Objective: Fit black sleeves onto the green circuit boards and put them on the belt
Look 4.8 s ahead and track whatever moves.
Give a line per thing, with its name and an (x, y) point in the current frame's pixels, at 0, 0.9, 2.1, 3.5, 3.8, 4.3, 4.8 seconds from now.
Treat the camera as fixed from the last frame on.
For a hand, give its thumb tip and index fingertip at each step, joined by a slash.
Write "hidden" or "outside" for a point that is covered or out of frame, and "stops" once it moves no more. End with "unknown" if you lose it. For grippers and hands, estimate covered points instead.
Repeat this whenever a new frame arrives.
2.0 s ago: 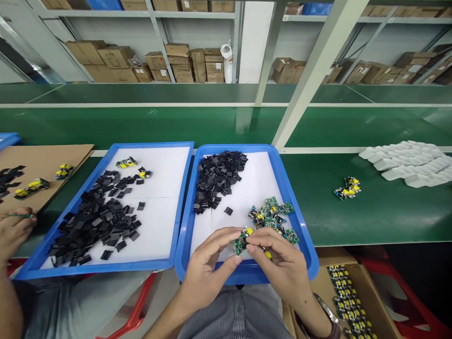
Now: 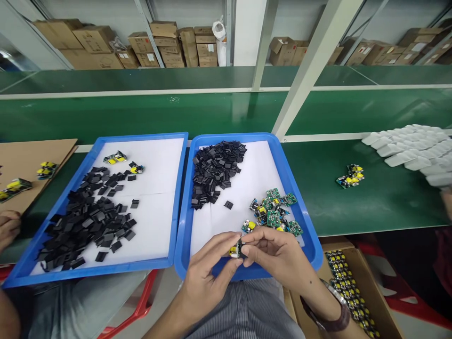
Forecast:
green circuit board with yellow transformer: (236, 250) (233, 262) (221, 281) (215, 248) (217, 240) stops
black sleeve: (243, 250) (244, 254) (244, 266) (247, 248) (242, 254) (242, 259) (244, 269)
left hand: (236, 260)/(242, 238) (242, 268)/(243, 248) (237, 277)/(243, 265) (222, 254)/(227, 236) (227, 258)/(235, 240) (240, 264)/(242, 264) (242, 270)/(250, 269)
right hand: (242, 248)/(241, 247) (245, 252)/(245, 251) (243, 262)/(243, 264) (246, 249)/(246, 246) (245, 253)/(243, 249) (249, 263)/(245, 257) (253, 272)/(246, 272)

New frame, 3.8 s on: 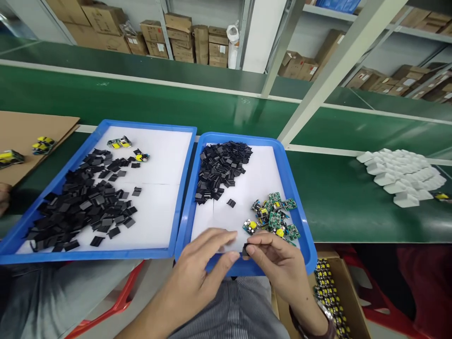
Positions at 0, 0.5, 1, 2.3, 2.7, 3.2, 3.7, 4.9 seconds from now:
green circuit board with yellow transformer: (222, 247) (222, 247) (222, 247) (222, 247) (223, 237) (236, 242) (237, 247) (237, 251)
black sleeve: (246, 250) (246, 254) (249, 264) (245, 257) (256, 251) (243, 241) (242, 244) (243, 248)
left hand: (231, 252)/(240, 235) (244, 259)/(246, 259) (247, 264)/(255, 264) (241, 259)/(249, 259) (225, 245)/(235, 224) (230, 252)/(235, 230) (238, 260)/(244, 239) (239, 259)/(246, 241)
right hand: (249, 249)/(247, 245) (251, 259)/(250, 251) (255, 268)/(251, 266) (248, 264)/(245, 256) (261, 255)/(258, 250) (246, 244)/(243, 241) (246, 248)/(242, 249) (244, 248)/(243, 251)

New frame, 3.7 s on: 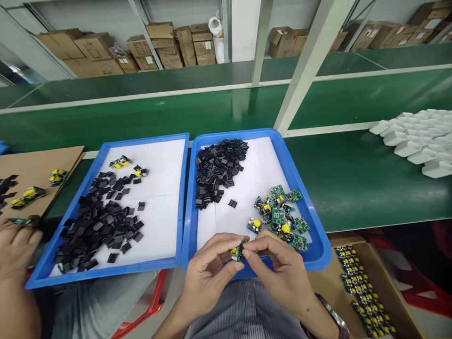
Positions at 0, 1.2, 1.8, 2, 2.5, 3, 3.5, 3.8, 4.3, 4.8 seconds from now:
green circuit board with yellow transformer: (237, 252) (239, 256) (243, 262) (243, 260) (246, 262) (248, 265) (246, 262) (244, 262) (242, 258) (245, 262)
black sleeve: (244, 247) (247, 251) (249, 256) (247, 254) (251, 258) (252, 261) (249, 260) (247, 258) (246, 256) (247, 261)
left hand: (241, 264)/(243, 243) (244, 261)/(246, 244) (247, 267)/(245, 249) (247, 267)/(246, 246) (244, 267)/(248, 249) (243, 268)/(251, 254) (242, 269)/(248, 249) (240, 267)/(247, 251) (240, 264)/(246, 247) (240, 268)/(246, 252)
right hand: (248, 251)/(244, 253) (247, 250)/(247, 254) (249, 252)/(250, 256) (251, 257)/(248, 254) (253, 257)/(253, 258) (252, 259)/(252, 261) (252, 261)/(250, 256) (250, 257)/(249, 259) (248, 255)/(246, 251) (251, 262)/(246, 254)

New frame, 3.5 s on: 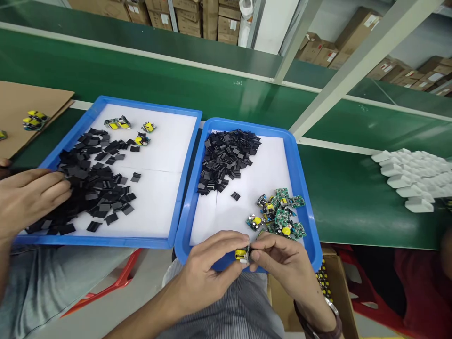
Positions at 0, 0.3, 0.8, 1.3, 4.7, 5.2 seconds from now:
green circuit board with yellow transformer: (242, 255) (238, 256) (233, 250) (237, 254) (348, 183) (348, 183)
green circuit board with yellow transformer: hidden hidden hidden hidden (248, 222) (238, 224)
left hand: (238, 261)/(251, 243) (236, 259)/(251, 245) (237, 256)/(250, 241) (236, 260)/(250, 245) (245, 227)/(249, 233) unknown
right hand: (253, 256)/(252, 250) (250, 252)/(249, 253) (248, 249)/(246, 245) (250, 257)/(248, 248) (327, 204)/(320, 203) (334, 191)/(322, 192)

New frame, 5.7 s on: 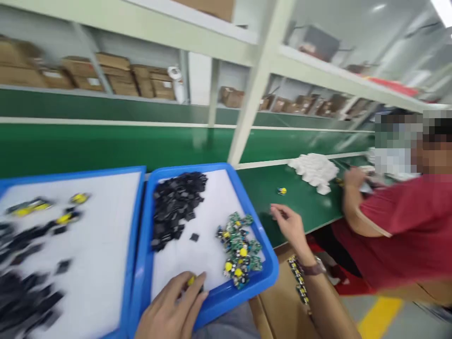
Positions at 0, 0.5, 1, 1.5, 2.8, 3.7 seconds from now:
green circuit board with yellow transformer: (192, 282) (191, 290) (170, 279) (199, 279) (197, 294) (184, 308)
black sleeve: (194, 237) (195, 245) (200, 271) (210, 273) (205, 287) (197, 295)
left hand: (201, 303)/(208, 285) (188, 303)/(205, 282) (160, 282)/(173, 261) (200, 291)/(197, 272) (205, 304)/(201, 282) (194, 308)/(190, 288)
right hand: (270, 208)/(267, 210) (192, 253)/(192, 250) (204, 269)/(199, 268) (213, 276)/(210, 273) (210, 291)/(202, 300) (202, 313)/(192, 303)

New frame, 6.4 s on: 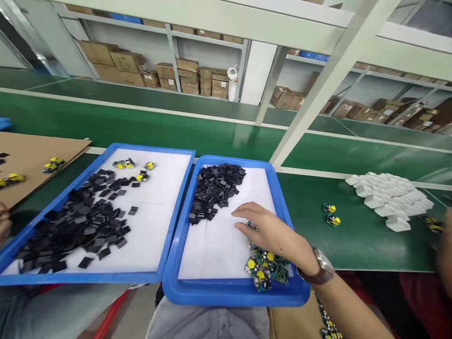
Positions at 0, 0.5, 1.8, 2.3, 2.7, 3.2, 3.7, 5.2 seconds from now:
green circuit board with yellow transformer: (251, 266) (251, 266) (218, 268) (213, 270) (213, 270) (216, 268) (225, 262) (225, 271)
black sleeve: hidden hidden (225, 219) (223, 219) (216, 243) (246, 265) (241, 262) (233, 265)
right hand: (239, 226)/(230, 218) (224, 213)/(222, 219) (229, 220)/(218, 221) (228, 218)/(215, 212) (224, 246)/(209, 237) (253, 268)/(247, 267) (246, 267)/(244, 262) (235, 268)/(233, 258)

